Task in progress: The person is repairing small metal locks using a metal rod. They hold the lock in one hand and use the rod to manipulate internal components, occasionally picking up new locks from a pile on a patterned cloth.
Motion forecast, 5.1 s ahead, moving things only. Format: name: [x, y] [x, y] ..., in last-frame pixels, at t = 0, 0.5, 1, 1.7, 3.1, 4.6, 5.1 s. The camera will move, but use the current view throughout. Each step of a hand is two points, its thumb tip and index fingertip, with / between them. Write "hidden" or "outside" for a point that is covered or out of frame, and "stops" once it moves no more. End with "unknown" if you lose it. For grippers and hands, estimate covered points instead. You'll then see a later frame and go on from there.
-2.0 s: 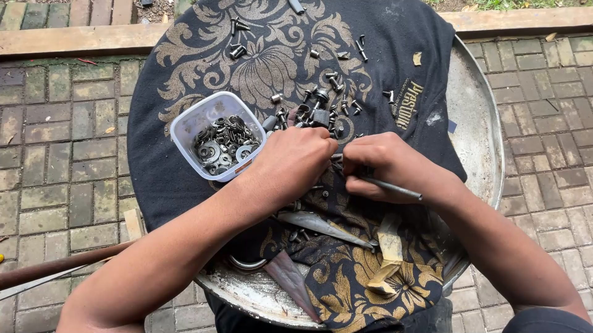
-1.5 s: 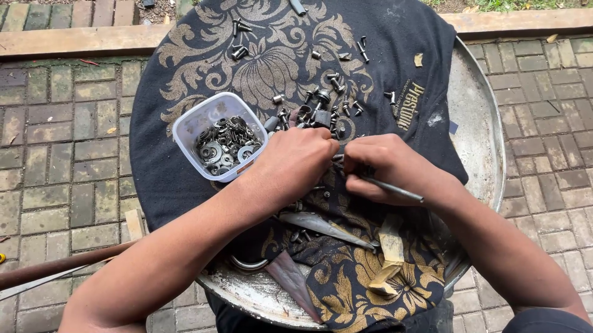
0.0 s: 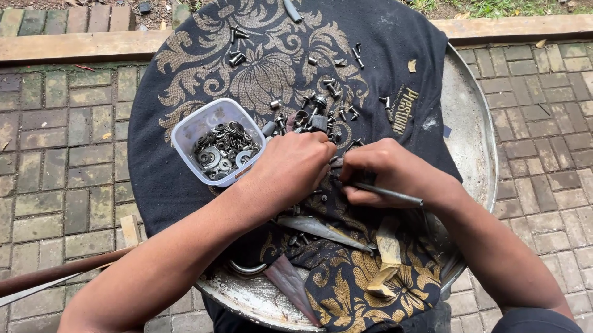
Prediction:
thin metal rod: [380, 191] [379, 164] [379, 170] [389, 166] [385, 180] stops
right hand: [343, 188]/[355, 186] [344, 163]/[353, 164] [343, 168]/[355, 170] [355, 162]/[362, 163] [349, 180]/[363, 179] stops

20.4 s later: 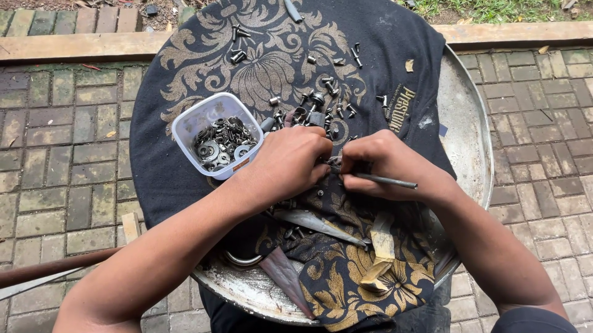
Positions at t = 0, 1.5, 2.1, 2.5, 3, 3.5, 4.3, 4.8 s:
thin metal rod: [375, 179] [373, 179] [371, 189] [370, 189] [371, 190] [368, 190] stops

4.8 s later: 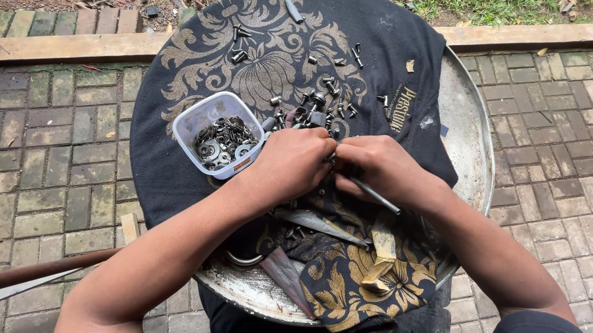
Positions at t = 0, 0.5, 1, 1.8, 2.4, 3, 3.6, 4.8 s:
thin metal rod: [367, 189] [368, 189] [370, 189] [372, 189] [372, 189] [372, 190] [374, 188] [376, 179]

